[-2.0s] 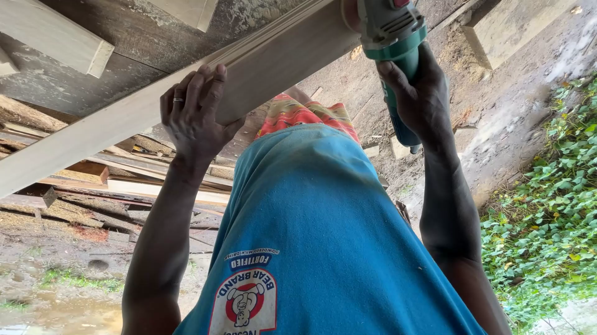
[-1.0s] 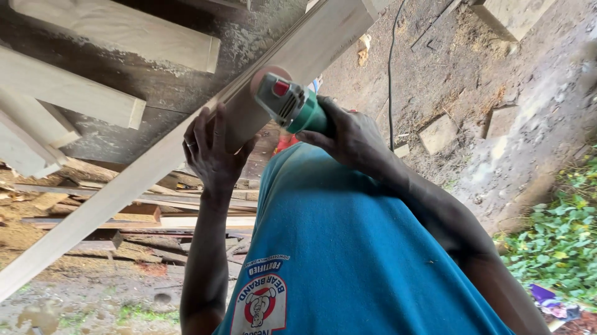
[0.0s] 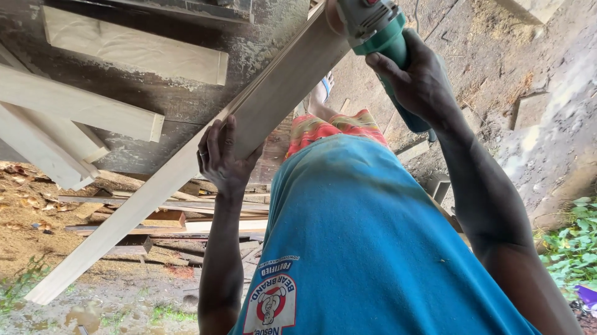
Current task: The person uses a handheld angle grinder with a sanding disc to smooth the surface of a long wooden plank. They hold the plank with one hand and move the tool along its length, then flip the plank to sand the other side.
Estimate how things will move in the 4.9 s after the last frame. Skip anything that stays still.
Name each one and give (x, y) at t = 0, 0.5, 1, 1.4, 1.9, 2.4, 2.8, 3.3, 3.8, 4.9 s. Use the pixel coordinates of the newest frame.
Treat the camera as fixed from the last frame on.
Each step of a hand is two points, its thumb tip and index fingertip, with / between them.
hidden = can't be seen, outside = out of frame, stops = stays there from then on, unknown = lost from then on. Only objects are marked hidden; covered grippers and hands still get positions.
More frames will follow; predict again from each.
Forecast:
right hand: (368, 57)/(384, 59) (371, 90)/(378, 77) (338, 120)/(354, 101) (315, 147)/(331, 115) (359, 114)/(375, 87) (406, 79)/(413, 67) (419, 66)/(423, 51) (360, 107)/(374, 91) (302, 146)/(317, 112) (369, 68)/(379, 57)

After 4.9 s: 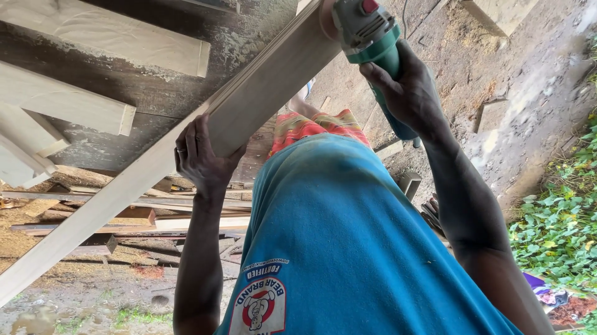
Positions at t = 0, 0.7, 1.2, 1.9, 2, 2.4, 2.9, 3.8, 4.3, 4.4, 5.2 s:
left hand: (252, 138)/(202, 115) (256, 140)/(206, 115) (255, 139)/(205, 113) (243, 143)/(185, 118) (239, 142)/(195, 121) (235, 142)/(196, 122) (237, 144)/(198, 123) (239, 144)/(196, 123) (260, 132)/(214, 108) (265, 124)/(221, 99) (147, 2)/(108, 47)
right hand: (363, 68)/(371, 57) (311, 138)/(328, 113) (360, 103)/(374, 84) (341, 117)/(356, 95) (305, 140)/(325, 108) (288, 149)/(299, 108) (320, 101)/(337, 76) (372, 56)/(381, 56) (439, 68)/(444, 75) (434, 90)/(438, 91) (429, 102)/(445, 86)

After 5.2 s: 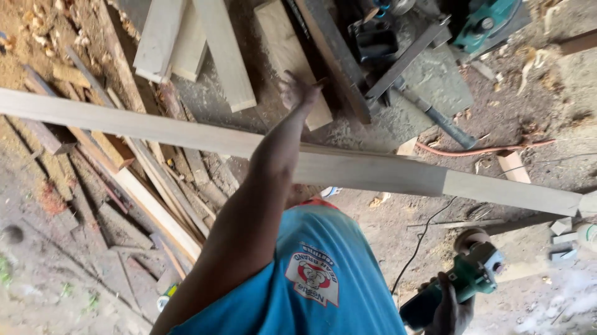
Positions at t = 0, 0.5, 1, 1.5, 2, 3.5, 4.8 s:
left hand: (329, 77)/(282, 70) (281, 51)/(286, 55) (335, 130)/(320, 112) (350, 165)/(355, 153) (350, 192)/(344, 142) (326, 182)/(322, 152) (321, 192)/(315, 152)
right hand: (441, 273)/(455, 272) (441, 281)/(455, 281) (429, 283)/(443, 282) (418, 267)/(437, 269) (405, 256)/(426, 252) (410, 236)/(419, 234) (350, 235)/(372, 222)

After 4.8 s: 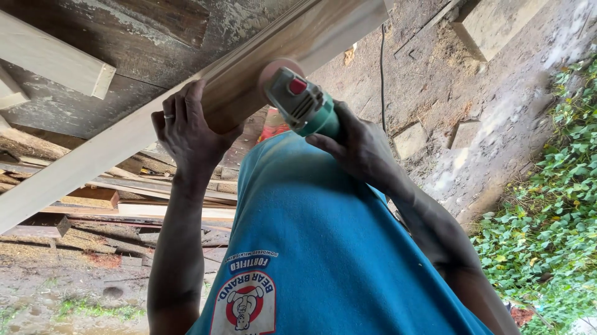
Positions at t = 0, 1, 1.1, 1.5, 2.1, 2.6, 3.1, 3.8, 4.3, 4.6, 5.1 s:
left hand: (252, 116)/(203, 80) (254, 125)/(206, 81) (253, 126)/(206, 81) (251, 123)/(203, 79) (256, 125)/(207, 79) (239, 114)/(207, 81) (246, 115)/(206, 80) (250, 121)/(201, 78) (251, 121)/(202, 78) (252, 121)/(202, 77) (257, 127)/(206, 77)
right hand: (309, 142)/(326, 106) (350, 89)/(363, 69) (356, 82)/(369, 67) (381, 72)/(386, 53) (348, 116)/(365, 100) (299, 117)/(318, 84) (345, 75)/(362, 64) (385, 54)/(388, 48) (391, 58)/(396, 58) (394, 68)/(397, 65) (359, 105)/(370, 93)

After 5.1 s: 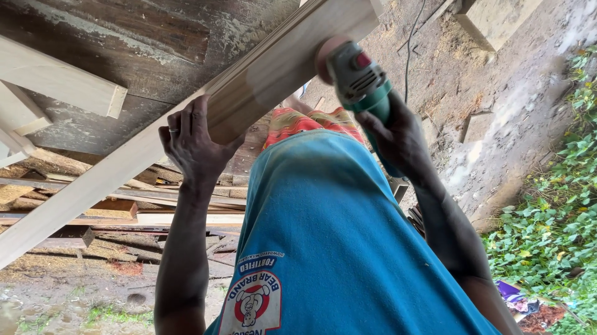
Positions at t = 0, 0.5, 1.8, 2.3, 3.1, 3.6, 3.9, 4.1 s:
left hand: (258, 137)/(208, 94) (246, 122)/(206, 93) (249, 130)/(202, 96) (251, 131)/(203, 95) (250, 125)/(208, 97) (245, 128)/(209, 97) (249, 129)/(208, 96) (252, 131)/(207, 97)
right hand: (354, 111)/(365, 98) (291, 141)/(310, 107) (383, 58)/(387, 56) (387, 78)/(389, 71) (306, 140)/(324, 108) (330, 92)/(347, 71) (367, 59)/(379, 49) (378, 50)/(387, 48)

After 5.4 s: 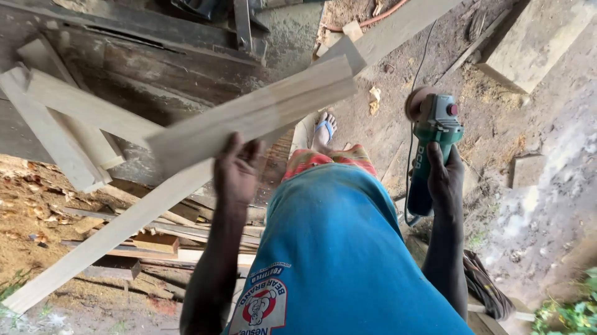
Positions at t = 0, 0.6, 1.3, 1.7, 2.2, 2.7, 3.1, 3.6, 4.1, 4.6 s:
left hand: (240, 137)/(237, 135) (294, 179)/(294, 179) (264, 167)/(226, 147) (263, 169)/(229, 147) (264, 167)/(240, 149) (263, 166)/(241, 149) (263, 165)/(241, 148) (264, 163)/(214, 147) (262, 160)/(219, 147) (260, 171)/(239, 149)
right hand: (424, 138)/(421, 146) (406, 144)/(409, 133) (283, 171)/(301, 151) (301, 151)/(318, 136) (323, 123)/(341, 116) (350, 104)/(365, 103) (367, 89)/(378, 91) (346, 119)/(358, 115) (287, 165)/(305, 141) (328, 120)/(344, 113)

